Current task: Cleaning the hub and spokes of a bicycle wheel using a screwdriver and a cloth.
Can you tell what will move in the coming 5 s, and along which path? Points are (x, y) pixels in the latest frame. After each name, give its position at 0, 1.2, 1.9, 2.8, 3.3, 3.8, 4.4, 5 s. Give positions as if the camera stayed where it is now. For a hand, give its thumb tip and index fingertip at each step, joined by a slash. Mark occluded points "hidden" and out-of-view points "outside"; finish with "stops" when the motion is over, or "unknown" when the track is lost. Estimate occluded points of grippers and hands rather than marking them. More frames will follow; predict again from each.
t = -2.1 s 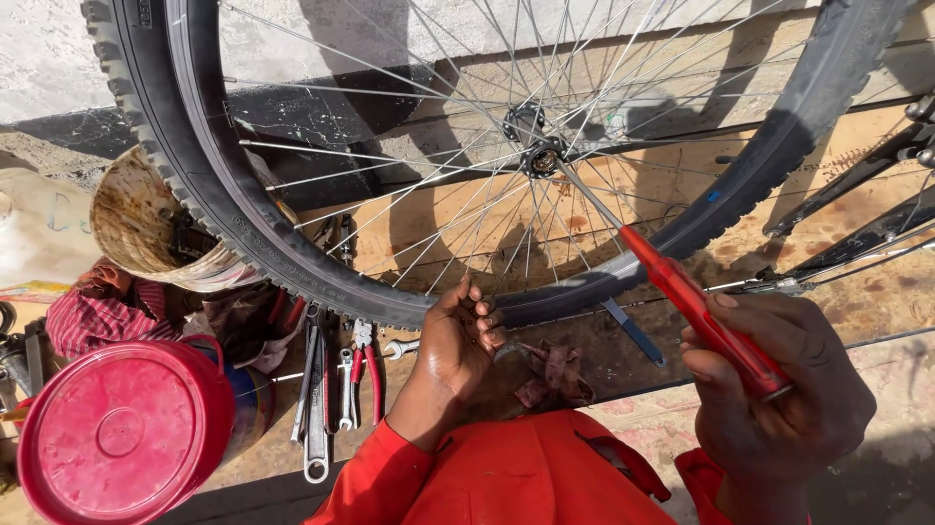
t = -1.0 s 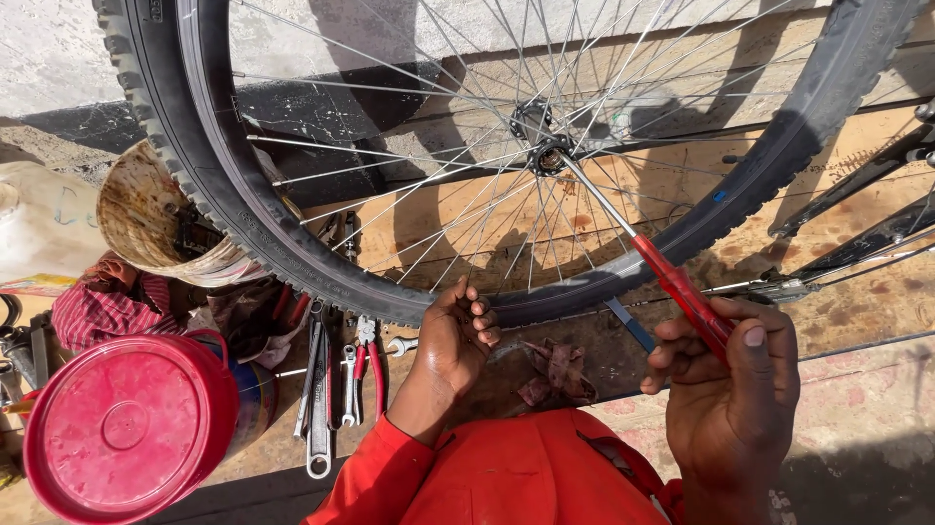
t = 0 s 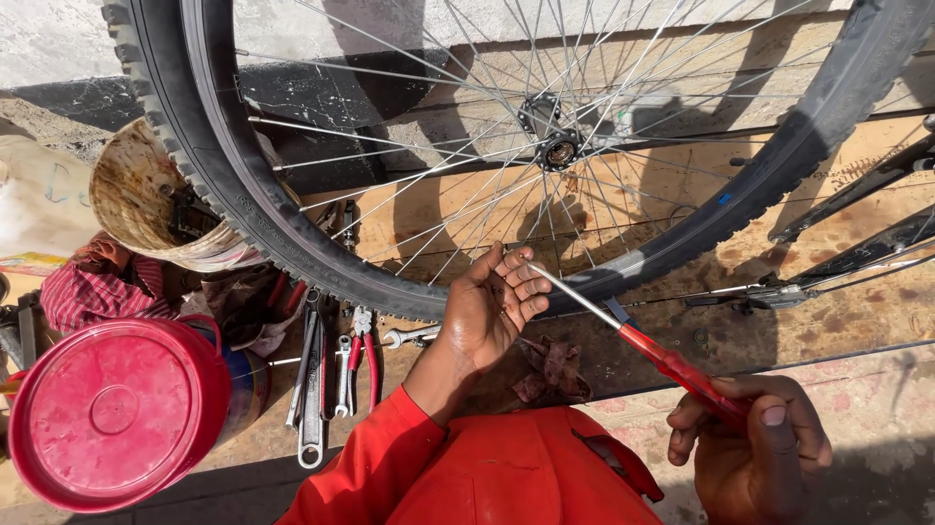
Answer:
red-handled screwdriver: (650, 350) (680, 366) (700, 376) (771, 389) (719, 298) (701, 276) stops
left hand: (499, 245)/(529, 257) (545, 278)/(563, 273) (576, 296)/(583, 290) (555, 297)/(564, 295) (497, 285)/(506, 300) (458, 299)/(468, 308) (464, 297)/(472, 306) (471, 298)/(476, 308)
right hand: (766, 405)/(723, 388) (805, 425)/(729, 399) (819, 433)/(756, 410) (843, 430)/(813, 426) (715, 326)/(716, 312) (661, 312)/(658, 305) (634, 303)/(640, 314) (636, 308)/(641, 313)

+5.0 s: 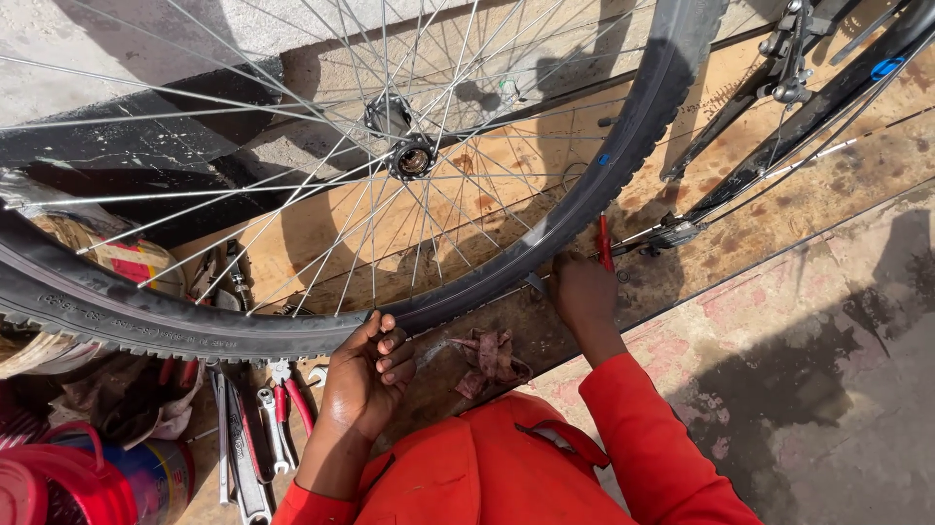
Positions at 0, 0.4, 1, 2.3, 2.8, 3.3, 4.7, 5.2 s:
dirty pink rag: (491, 360) (491, 360) (491, 360) (489, 353) (505, 338) stops
left hand: (379, 316)/(387, 325) (380, 318)/(387, 326) (436, 306)/(452, 312) (410, 306)/(425, 317) (398, 311)/(417, 322) (394, 316)/(407, 324) (436, 320)/(446, 332) (396, 320)/(398, 342)
right hand: (555, 276)/(561, 278) (554, 281)/(564, 282) (547, 294)/(560, 297) (516, 346)/(518, 343) (459, 385)/(453, 377) (456, 389)/(451, 389) (453, 358)/(442, 345) (569, 264)/(578, 249)

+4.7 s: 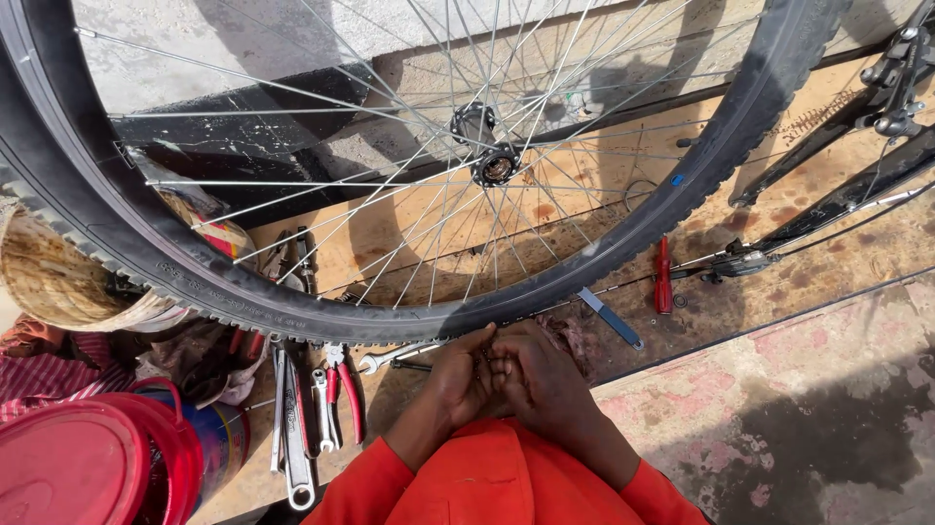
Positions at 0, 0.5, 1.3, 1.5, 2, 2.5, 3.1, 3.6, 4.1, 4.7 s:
bicycle wheel with black tire: (485, 146) (485, 146) (485, 146) (493, 154) (504, 156) (559, 31) (559, 64) stops
left hand: (492, 326)/(502, 339) (455, 321)/(455, 343) (435, 336)/(436, 356) (437, 331)/(437, 351) (436, 340)/(437, 358) (419, 329)/(422, 348) (407, 317)/(408, 332) (413, 301)/(428, 313) (412, 316)/(438, 313) (402, 328)/(426, 325)
right hand: (512, 366)/(503, 352) (642, 286)/(653, 272) (485, 221)/(575, 142) (486, 206)/(569, 142) (504, 216)/(594, 143) (559, 107)/(653, 16) (558, 112)/(653, 34) (557, 112)/(665, 12) (636, 90)/(694, 26) (590, 359)/(598, 359)

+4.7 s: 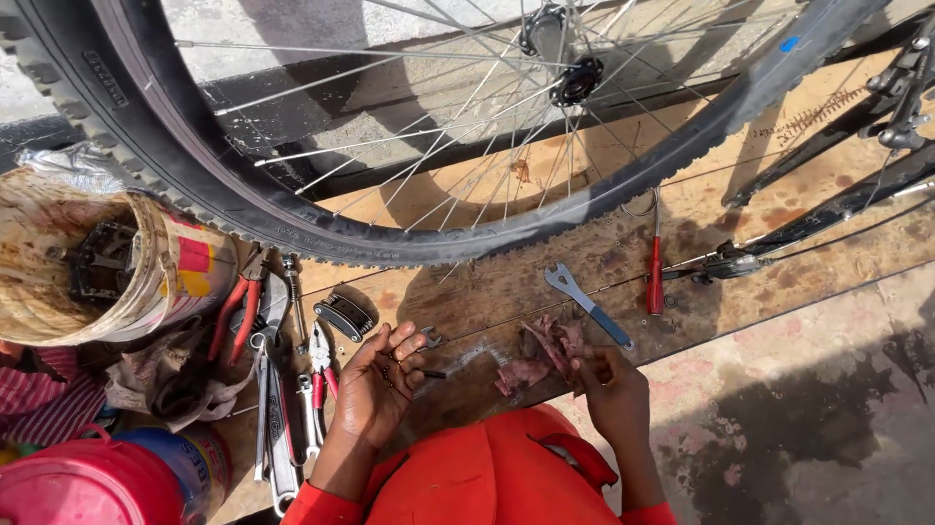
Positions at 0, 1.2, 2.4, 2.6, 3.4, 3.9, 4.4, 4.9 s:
dirty pink rag: (542, 357) (513, 320) (515, 309) (520, 312) (501, 323) (527, 318) (732, 273) (537, 311)
left hand: (388, 331)/(412, 327) (389, 341)/(415, 338) (407, 338)/(429, 337) (429, 335)/(450, 335) (492, 357)/(483, 364) (462, 347)/(474, 345) (422, 332)/(435, 326) (418, 329)/(433, 326)
right hand: (579, 360)/(586, 359) (531, 331)/(541, 324) (582, 356)/(590, 367) (590, 344)/(596, 334) (549, 376)/(543, 356) (592, 343)/(611, 376) (674, 309)/(704, 321) (501, 364)/(506, 373)

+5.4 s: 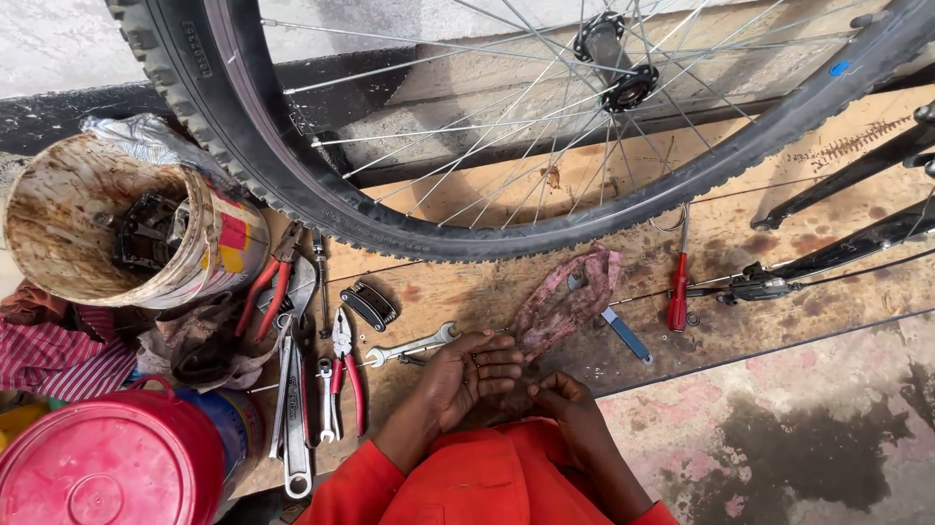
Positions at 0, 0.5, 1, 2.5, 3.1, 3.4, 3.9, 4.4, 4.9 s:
left hand: (490, 333)/(511, 343) (526, 321)/(548, 333) (504, 321)/(540, 328) (521, 334)/(555, 297) (516, 328)/(551, 300) (513, 330)/(548, 301) (502, 304)/(520, 310) (273, 170)/(250, 127) (632, 146)/(662, 19)
right hand: (529, 389)/(541, 398) (532, 410)/(543, 419) (543, 402)/(545, 408) (550, 360)/(544, 362) (548, 397)/(533, 368) (542, 397)/(526, 369) (561, 377)/(554, 363) (635, 337)/(625, 329) (618, 339)/(603, 336)

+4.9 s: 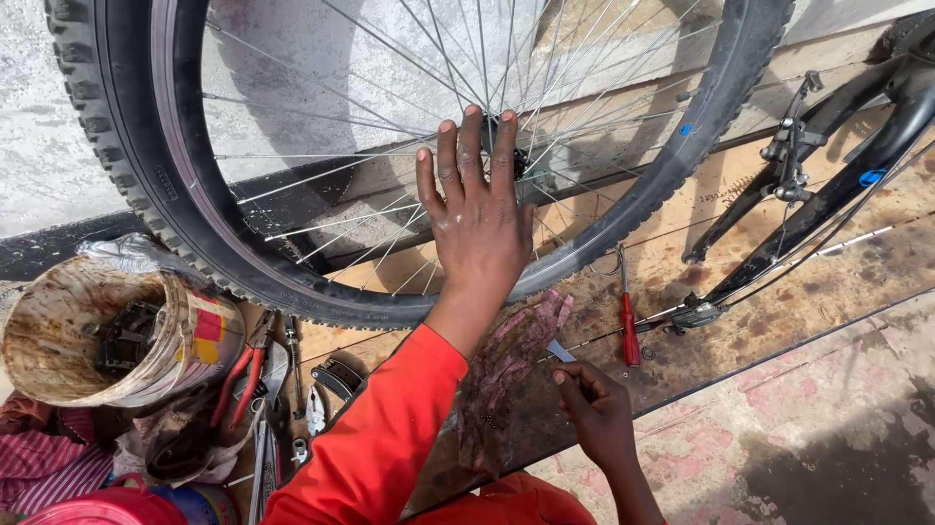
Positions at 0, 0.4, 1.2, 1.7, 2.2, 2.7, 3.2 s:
bicycle wheel with black tire: (504, 149) (504, 144) (555, 288) (614, 360) (576, 319) (534, 275) hidden
left hand: (526, 206)/(509, 117) (517, 185)/(519, 124) (618, 318)/(573, 280) (635, 440)/(614, 351) (556, 372)/(556, 276) (505, 299)/(529, 220) outside/(262, 10)
right hand: (562, 373)/(551, 373) (606, 395)/(594, 394) (664, 370)/(621, 363) outside outside outside/(418, 454) unknown

